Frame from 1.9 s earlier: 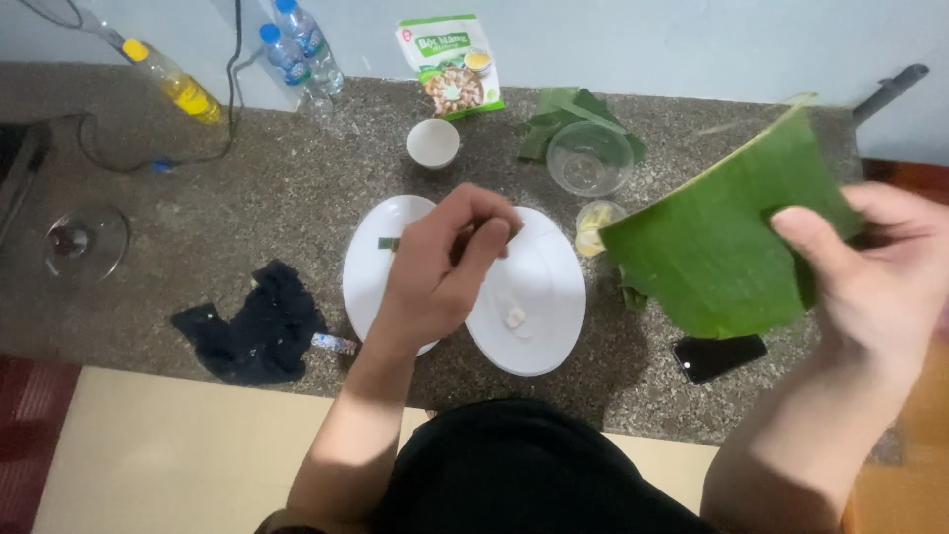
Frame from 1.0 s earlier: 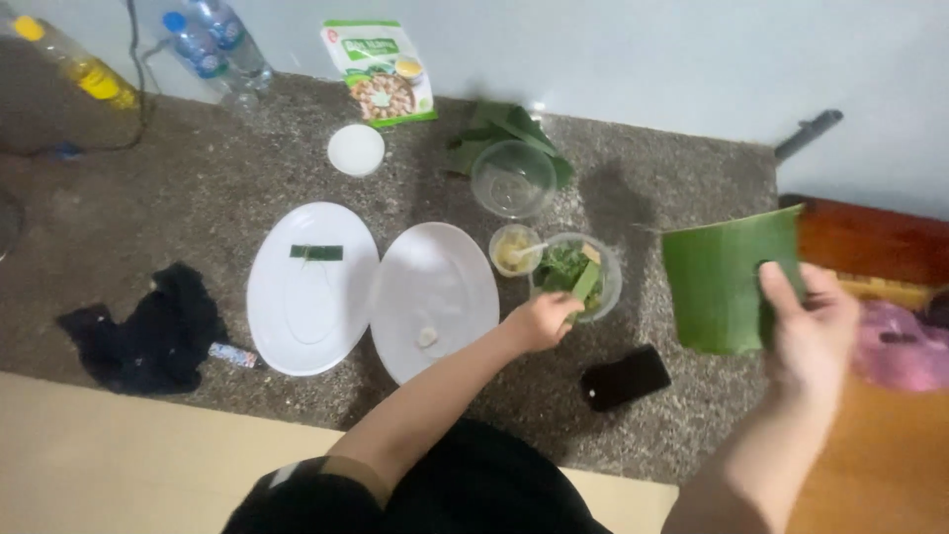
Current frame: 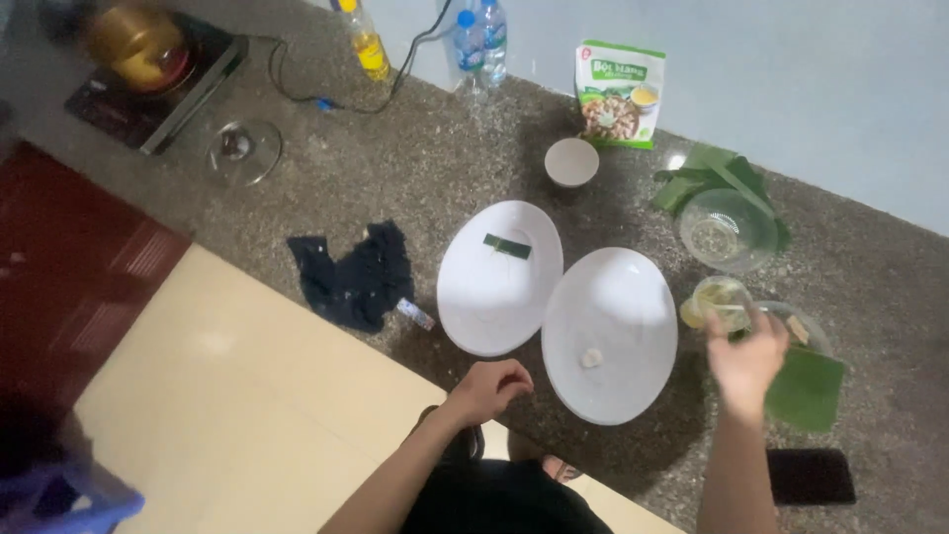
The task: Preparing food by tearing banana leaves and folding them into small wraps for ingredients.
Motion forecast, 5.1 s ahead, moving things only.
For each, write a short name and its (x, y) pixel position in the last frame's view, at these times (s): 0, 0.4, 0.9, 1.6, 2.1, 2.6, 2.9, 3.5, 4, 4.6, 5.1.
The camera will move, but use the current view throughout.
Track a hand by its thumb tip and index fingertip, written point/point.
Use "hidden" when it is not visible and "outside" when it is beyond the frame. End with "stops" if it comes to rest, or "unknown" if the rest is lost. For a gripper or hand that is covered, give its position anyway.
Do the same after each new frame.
black cloth: (353, 282) (353, 282) (353, 282) (353, 282) (353, 282) (353, 282) (353, 282) (353, 282) (353, 282) (358, 270) (382, 192)
left hand: (528, 387)/(530, 390) (461, 355)/(453, 356) (411, 295)/(417, 307) (442, 242)/(446, 252) (443, 257)/(446, 266) (421, 254)/(424, 262) (382, 246)/(386, 256) (399, 156)/(419, 149) (361, 178)/(396, 171) (351, 237)/(358, 240) (378, 197)/(384, 176)
right hand: (713, 314)/(751, 299) (636, 322)/(651, 315) (553, 276)/(564, 275) (538, 194)/(567, 169) (531, 180)/(558, 178) (560, 180)/(565, 185) (562, 169)/(567, 171) (423, 144)/(425, 137) (399, 174)/(405, 161) (374, 211)/(384, 213) (396, 153)/(389, 169)

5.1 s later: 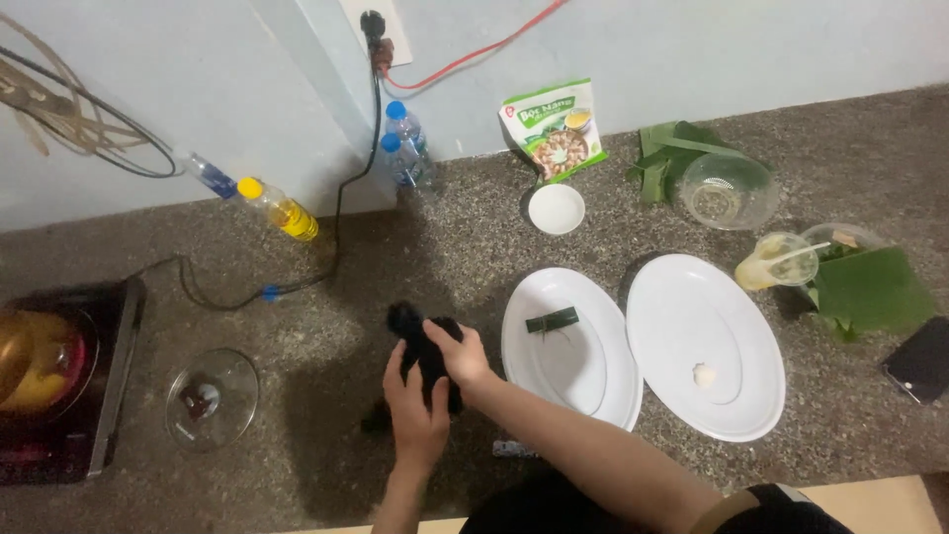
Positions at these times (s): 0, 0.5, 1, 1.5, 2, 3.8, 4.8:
small white bowl: (556, 209) (556, 209) (558, 217) (550, 217) (466, 291) outside (419, 286)
black cloth: (424, 363) (449, 368) (418, 374) stops
left hand: (438, 379)/(423, 350) (454, 366)/(433, 345) (431, 382)/(409, 355) (515, 335)/(493, 313) (449, 316)/(451, 309) outside (418, 300)/(412, 292)
right hand: (426, 321)/(426, 341) (439, 329)/(455, 318) (581, 226)/(595, 221) (566, 231)/(577, 214) (499, 289)/(483, 263) unknown

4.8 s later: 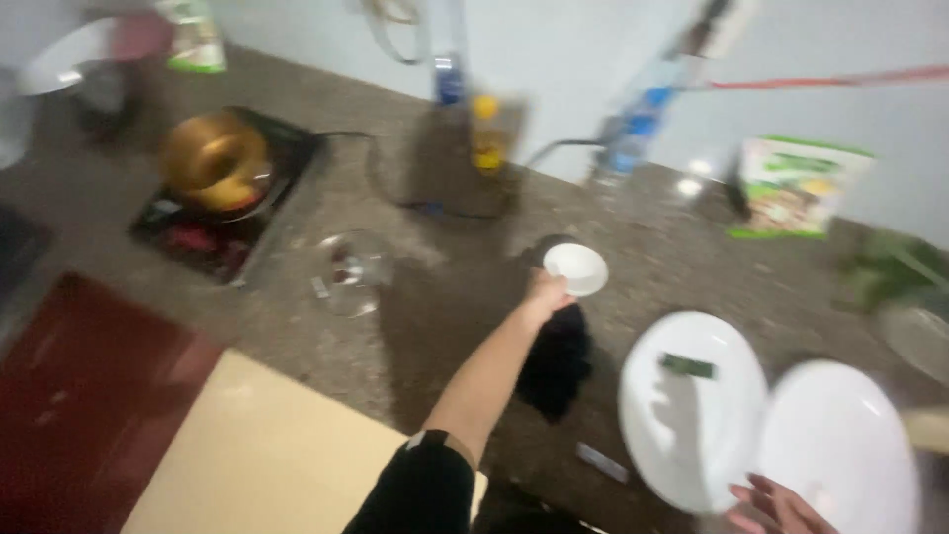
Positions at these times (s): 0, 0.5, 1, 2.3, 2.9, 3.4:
small white bowl: (575, 268) (661, 261) (693, 259) stops
black cloth: (555, 363) (555, 363) (566, 350) (630, 397) (527, 377) (527, 377)
left hand: (567, 281)/(561, 270) (646, 282)/(624, 266) (583, 365)/(579, 335) (579, 388)/(576, 353) (577, 398)/(554, 381) (694, 527)/(668, 524)
right hand: (785, 486)/(756, 481) outside/(825, 530) (819, 472)/(786, 459) (725, 421)/(721, 414) outside outside

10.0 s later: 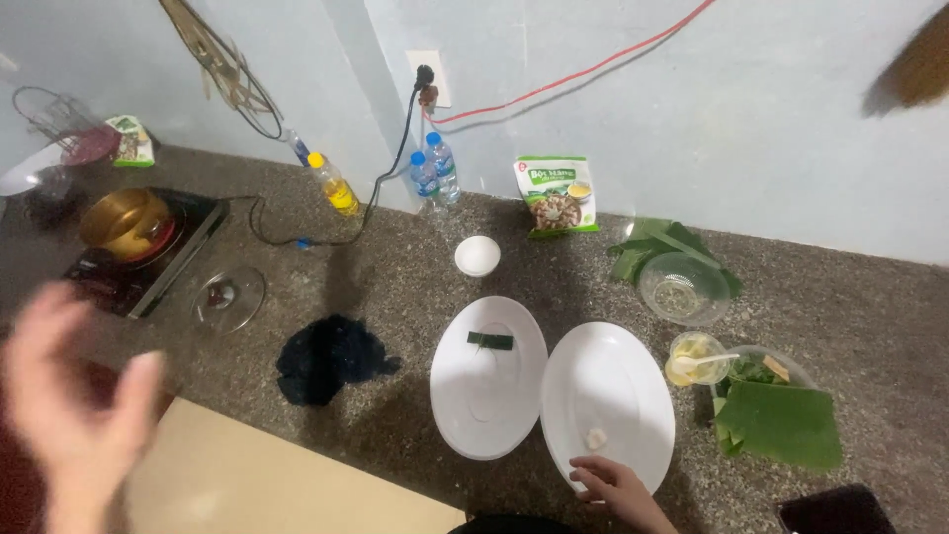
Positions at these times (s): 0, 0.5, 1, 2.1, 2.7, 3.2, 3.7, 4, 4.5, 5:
clear plastic cup with yellow filling: (697, 359) (697, 359) (697, 359) (697, 359) (697, 359) (697, 359) (726, 346) (697, 344) (710, 338) (711, 340)
small white plastic spoon: (709, 357) (709, 357) (709, 357) (709, 357) (709, 357) (709, 357) (709, 357) (701, 334) (718, 327) (722, 325)
left hand: (154, 354)/(100, 296) (402, 345)/(401, 303) (509, 348)/(518, 320) (548, 345)/(548, 324) (588, 341)/(583, 327) (694, 406)/(714, 338) (741, 376)/(723, 315) (732, 324)/(728, 310) (726, 329)/(734, 326) (721, 334)/(722, 333)
right hand: (577, 467)/(571, 465) (582, 449)/(574, 447) (587, 465)/(581, 460) (623, 384)/(626, 350) (694, 329)/(696, 312) (742, 373)/(753, 349) (697, 373)/(738, 334) (675, 360)/(716, 326) (681, 357)/(733, 327) (682, 358)/(732, 332)

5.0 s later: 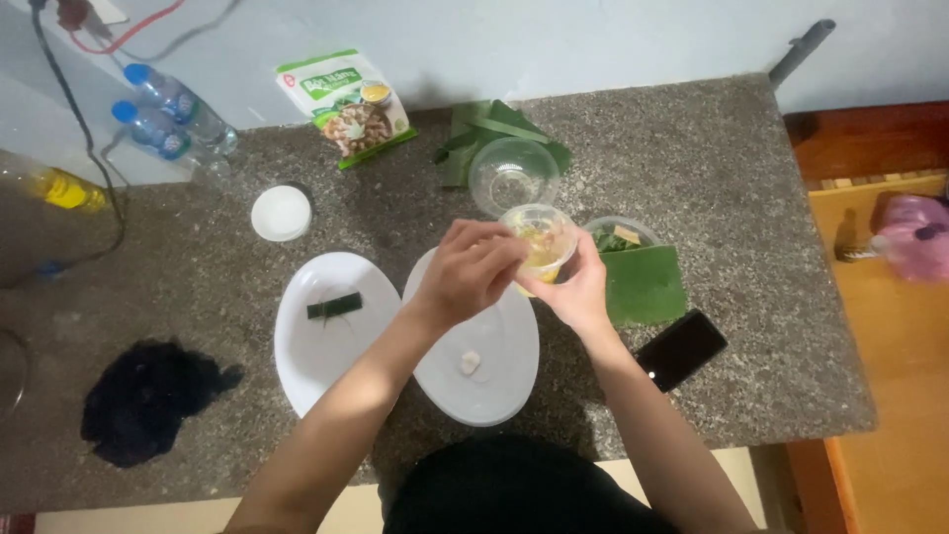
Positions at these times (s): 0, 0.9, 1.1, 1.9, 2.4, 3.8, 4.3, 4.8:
clear plastic cup with yellow filling: (540, 243) (548, 250) (545, 249) (542, 259) (541, 259) (529, 252) (529, 258) (527, 261)
small white plastic spoon: (539, 231) (539, 228) (538, 246) (539, 234) (534, 252) (510, 247) (506, 272) (510, 275)
left hand: (526, 258)/(527, 256) (512, 224)/(520, 228) (508, 231)/(519, 238) (505, 223)/(515, 226) (505, 237)/(511, 241) (491, 248)/(496, 248) (492, 265)/(495, 266) (497, 270)/(499, 265)
right hand: (512, 278)/(553, 232) (520, 289)/(552, 231) (517, 292)/(547, 228) (523, 300)/(545, 236) (517, 304)/(539, 236) (512, 289)/(543, 231) (509, 293)/(541, 235) (506, 297)/(536, 239)

